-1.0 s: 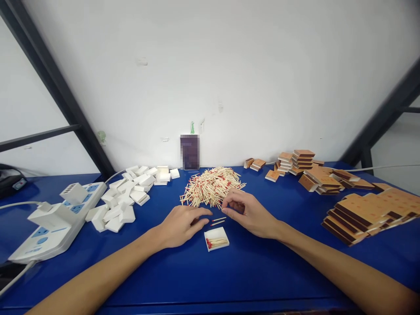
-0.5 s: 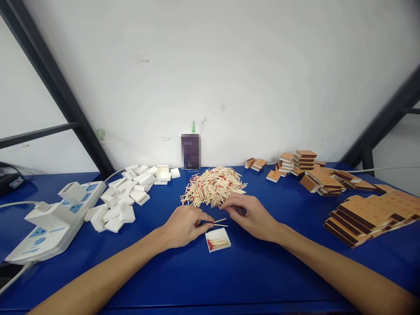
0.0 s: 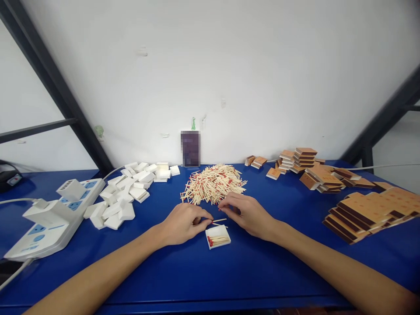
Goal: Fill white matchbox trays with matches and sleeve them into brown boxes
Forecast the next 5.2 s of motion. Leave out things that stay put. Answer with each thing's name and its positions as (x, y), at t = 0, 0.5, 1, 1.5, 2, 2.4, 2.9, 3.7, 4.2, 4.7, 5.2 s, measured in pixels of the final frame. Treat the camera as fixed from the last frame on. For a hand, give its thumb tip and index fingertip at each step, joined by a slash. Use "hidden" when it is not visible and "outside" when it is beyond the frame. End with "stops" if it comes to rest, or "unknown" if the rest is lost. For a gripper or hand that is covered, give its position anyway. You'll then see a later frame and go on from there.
white matchbox tray: (218, 236) (218, 237) (220, 241) (220, 241) (220, 241) (220, 241) (220, 241) (220, 241) (222, 244) stops
red-tipped match: hidden hidden hidden (238, 203) (226, 214) (221, 217) (217, 216) hidden hidden hidden hidden
left hand: (210, 221)/(213, 224) (211, 251)/(206, 233) (210, 221)/(214, 215) (210, 225)/(216, 221) (208, 225)/(217, 223) (208, 224)/(214, 220) (207, 223)/(212, 220) (208, 227)/(208, 225) (211, 261)/(210, 237) (194, 205)/(192, 203) (197, 212)/(202, 210)
right hand: (223, 209)/(220, 211) (217, 217)/(213, 219) (241, 192)/(242, 195) (237, 202)/(241, 206) (236, 213)/(237, 218) (227, 215)/(223, 218) (226, 214)/(227, 218) (220, 224)/(223, 224) (220, 220)/(223, 225) (219, 226)/(221, 226) (219, 225)/(220, 225)

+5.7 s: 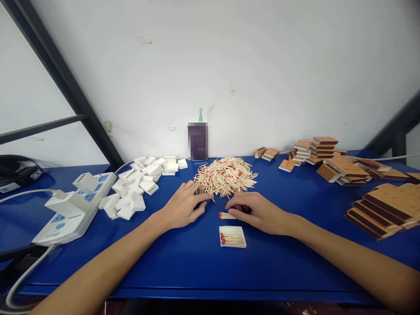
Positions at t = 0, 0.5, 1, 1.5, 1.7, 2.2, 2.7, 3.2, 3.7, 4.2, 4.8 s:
red-tipped match: hidden hidden hidden (208, 200) (208, 200) (214, 189) (223, 195) (227, 200) (225, 210) stops
left hand: (207, 203)/(215, 199) (206, 202)/(213, 196) (206, 202)/(209, 201) (206, 200)/(204, 204) (206, 202)/(203, 204) (214, 189)/(213, 195) (223, 197)/(222, 199) (203, 188)/(202, 191) (200, 194)/(200, 196) (202, 197)/(201, 198) (208, 201)/(209, 203)
right hand: (228, 211)/(227, 214) (230, 209)/(228, 214) (231, 209)/(230, 215) (232, 209)/(230, 215) (232, 209)/(230, 214) (223, 201)/(218, 198) (224, 201)/(220, 201) (230, 204)/(226, 206) (230, 208)/(225, 213) (234, 206)/(228, 210) (239, 214)/(229, 211)

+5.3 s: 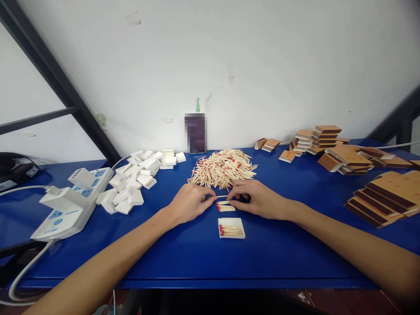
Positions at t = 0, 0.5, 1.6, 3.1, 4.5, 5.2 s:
red-tipped match: hidden (199, 190) (214, 193) hidden hidden hidden
left hand: (215, 197)/(216, 200) (198, 192)/(202, 189) (212, 192)/(215, 193) (209, 207)/(217, 204) (217, 207)/(217, 206) (216, 208)/(214, 207)
right hand: (230, 202)/(229, 204) (230, 199)/(222, 198) (231, 202)/(224, 204) (231, 208)/(225, 199) (226, 206)/(226, 208) (223, 206)/(223, 208)

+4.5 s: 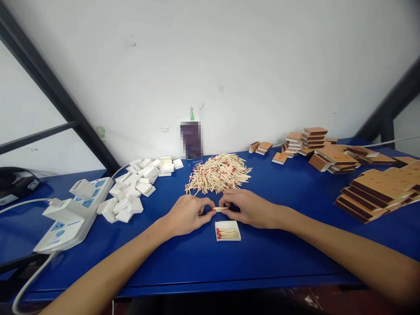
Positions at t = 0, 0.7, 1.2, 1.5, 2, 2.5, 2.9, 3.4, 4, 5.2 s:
small bunch of red-tipped matches: (221, 209) (219, 208) (219, 207) (219, 207) (218, 207) (223, 219) (227, 230) hidden hidden hidden
left hand: (214, 212)/(214, 211) (213, 213)/(212, 212) (214, 211)/(212, 210) (215, 211)/(212, 210) (212, 209)/(212, 208) (218, 224)/(216, 224) (219, 238)/(219, 231) (189, 157)/(180, 160) (196, 150)/(183, 154) (208, 200)/(209, 201)
right hand: (222, 210)/(223, 212) (220, 210)/(221, 212) (220, 208)/(222, 210) (221, 208)/(221, 210) (219, 211)/(214, 209) (225, 223)/(224, 222) (231, 235)/(230, 235) (228, 233)/(233, 238) (230, 243)/(237, 242) (232, 192)/(243, 193)

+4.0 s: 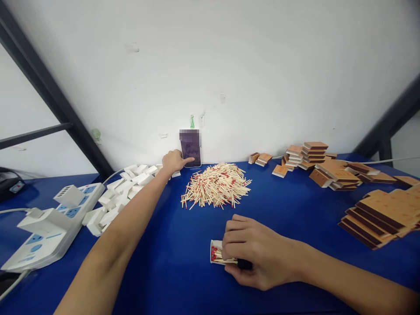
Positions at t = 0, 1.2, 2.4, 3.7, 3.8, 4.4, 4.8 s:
red-tipped match: hidden hidden (218, 217) (223, 227) (222, 227) (221, 233) (221, 233)
left hand: (195, 158)/(182, 161) (206, 215)/(207, 215) (214, 219)/(216, 218) (219, 229)/(226, 230) (219, 232)/(227, 230) (204, 215)/(197, 225) (205, 220)/(204, 229)
right hand: (228, 268)/(237, 267) (231, 206)/(243, 208) (224, 223)/(224, 226) (230, 208)/(235, 211) (229, 209)/(235, 211) (226, 221)/(226, 223) (230, 206)/(231, 207)

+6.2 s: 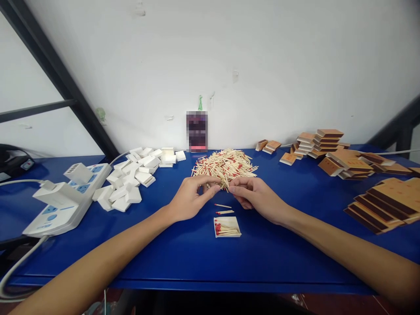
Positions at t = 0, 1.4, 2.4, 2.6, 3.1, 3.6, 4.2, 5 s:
red-tipped match: (224, 186) (224, 201) hidden hidden hidden hidden hidden hidden
left hand: (220, 188)/(222, 185) (220, 201)/(224, 203) (216, 214)/(223, 210) (223, 236)/(223, 216) (224, 240)/(220, 225) (227, 246)/(223, 227) (206, 193)/(213, 200) (187, 188)/(193, 190)
right hand: (228, 187)/(231, 194) (233, 197)/(235, 202) (234, 200)/(232, 203) (236, 197)/(233, 199) (238, 230)/(238, 225) (239, 196)/(239, 198) (233, 199)/(232, 202) (236, 199)/(236, 202)

